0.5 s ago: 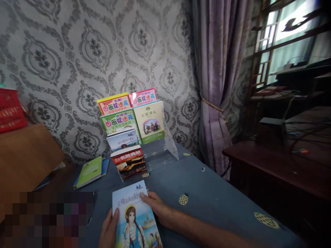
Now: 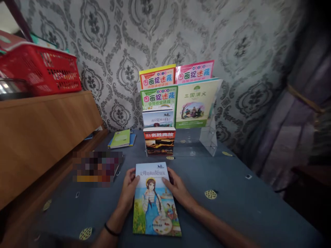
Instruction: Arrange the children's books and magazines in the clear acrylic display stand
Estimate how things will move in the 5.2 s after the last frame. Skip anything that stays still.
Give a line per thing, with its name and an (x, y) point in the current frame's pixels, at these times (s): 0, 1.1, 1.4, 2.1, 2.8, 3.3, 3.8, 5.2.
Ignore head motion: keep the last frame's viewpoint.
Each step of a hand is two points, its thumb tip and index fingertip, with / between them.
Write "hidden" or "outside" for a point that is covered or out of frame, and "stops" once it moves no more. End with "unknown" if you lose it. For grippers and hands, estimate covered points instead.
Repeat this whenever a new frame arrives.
light blue book with braided girl cover: (155, 198) (102, 170) (97, 166) (100, 166) (103, 166) stops
green book with girl illustration: (121, 138) (121, 138) (121, 138) (121, 138) (120, 138) (125, 134) (118, 135) (153, 198)
left hand: (141, 175)/(136, 170) (90, 167)/(85, 160) (82, 173)/(77, 167) unknown
right hand: (161, 178)/(159, 169) (155, 187)/(152, 186) (155, 187)/(152, 188) (156, 187)/(152, 188) (159, 191)/(153, 187) (160, 188)/(153, 187) (158, 186)/(154, 188) (145, 193)/(140, 188)

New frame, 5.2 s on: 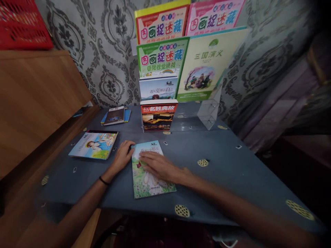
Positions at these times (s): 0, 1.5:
left hand: (133, 149)/(136, 146) (168, 203)/(179, 191)
right hand: (144, 166)/(138, 161) (155, 152)/(152, 142)

